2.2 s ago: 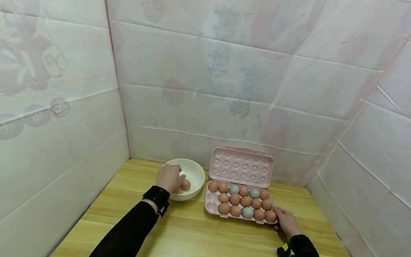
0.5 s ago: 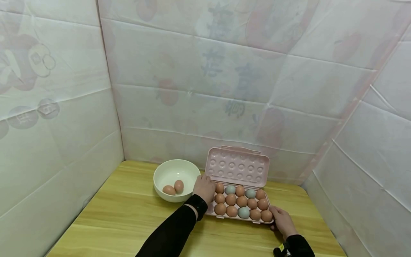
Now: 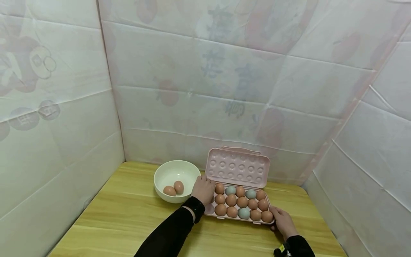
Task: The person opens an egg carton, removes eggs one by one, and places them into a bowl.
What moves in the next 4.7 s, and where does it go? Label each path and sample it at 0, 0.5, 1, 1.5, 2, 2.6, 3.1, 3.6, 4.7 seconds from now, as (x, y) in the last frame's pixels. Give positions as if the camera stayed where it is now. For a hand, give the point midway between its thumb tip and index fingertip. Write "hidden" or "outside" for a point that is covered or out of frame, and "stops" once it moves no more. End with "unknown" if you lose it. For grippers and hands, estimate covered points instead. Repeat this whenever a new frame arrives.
brown egg: hidden (203, 167) (184, 177) (188, 185) (188, 188) (187, 189) (184, 190) stops
left hand: (209, 192) (200, 172) (182, 179) (184, 186) (182, 189) (181, 190) (192, 184) (221, 205) (223, 213)

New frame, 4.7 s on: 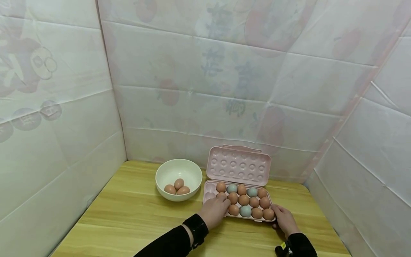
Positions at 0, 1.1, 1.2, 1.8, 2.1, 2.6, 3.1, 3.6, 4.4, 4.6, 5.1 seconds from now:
brown egg: hidden (225, 209) (225, 209) (221, 197) (202, 177) (191, 175) (193, 180) stops
left hand: (225, 211) (226, 210) (226, 210) (220, 198) (205, 177) (189, 175) (191, 181) (189, 183) (226, 198) (226, 202) (222, 200)

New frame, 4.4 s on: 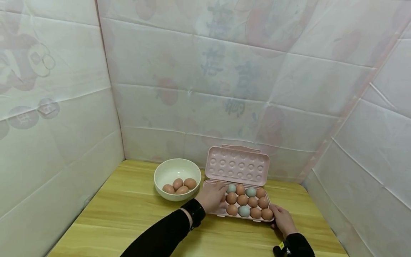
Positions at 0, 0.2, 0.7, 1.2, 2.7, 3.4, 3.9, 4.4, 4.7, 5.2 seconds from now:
brown egg: (221, 197) (221, 198) (222, 198) (222, 195) (169, 174) (169, 177) stops
left hand: (225, 198) (225, 202) (220, 200) (222, 199) (165, 175) (162, 179) (164, 180) (174, 172) (199, 171) (222, 184)

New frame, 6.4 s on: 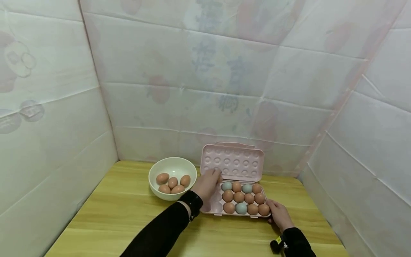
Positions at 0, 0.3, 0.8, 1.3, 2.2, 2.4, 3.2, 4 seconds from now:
brown egg: (201, 168) (196, 163) (175, 168) (174, 172) stops
right hand: (265, 202) (266, 203) (265, 203) (265, 202) (266, 203) (265, 203) (272, 194) (224, 211)

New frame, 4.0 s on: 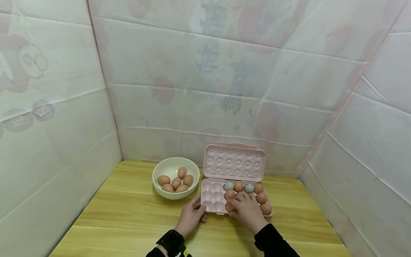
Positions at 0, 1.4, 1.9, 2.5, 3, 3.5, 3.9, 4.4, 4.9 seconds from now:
brown egg: (229, 207) (227, 195) (219, 199) (191, 173) (175, 171) stops
left hand: (200, 202) (208, 198) (217, 203) (189, 177) (168, 172) (171, 176) (167, 176) (168, 176) (182, 180)
right hand: (226, 210) (228, 195) (221, 196) (227, 197) (236, 197) (237, 198) (238, 201) (233, 197) (228, 194)

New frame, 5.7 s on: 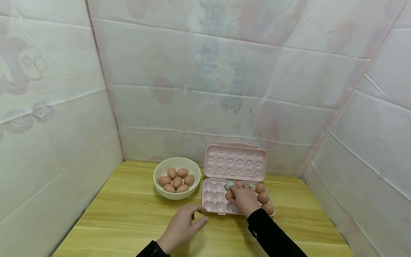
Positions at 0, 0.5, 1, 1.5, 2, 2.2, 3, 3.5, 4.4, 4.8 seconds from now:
brown egg: (230, 195) (231, 195) (231, 189) (219, 201) (213, 207) (212, 208) (190, 180) (170, 174) (173, 178) (174, 179)
left hand: (204, 218) (205, 220) (201, 210) (205, 204) (211, 210) (212, 211) (187, 182) (169, 172) (167, 180) (166, 178)
right hand: (227, 197) (229, 197) (233, 190) (220, 203) (213, 208) (213, 208) (227, 199) (231, 198) (234, 196) (235, 196)

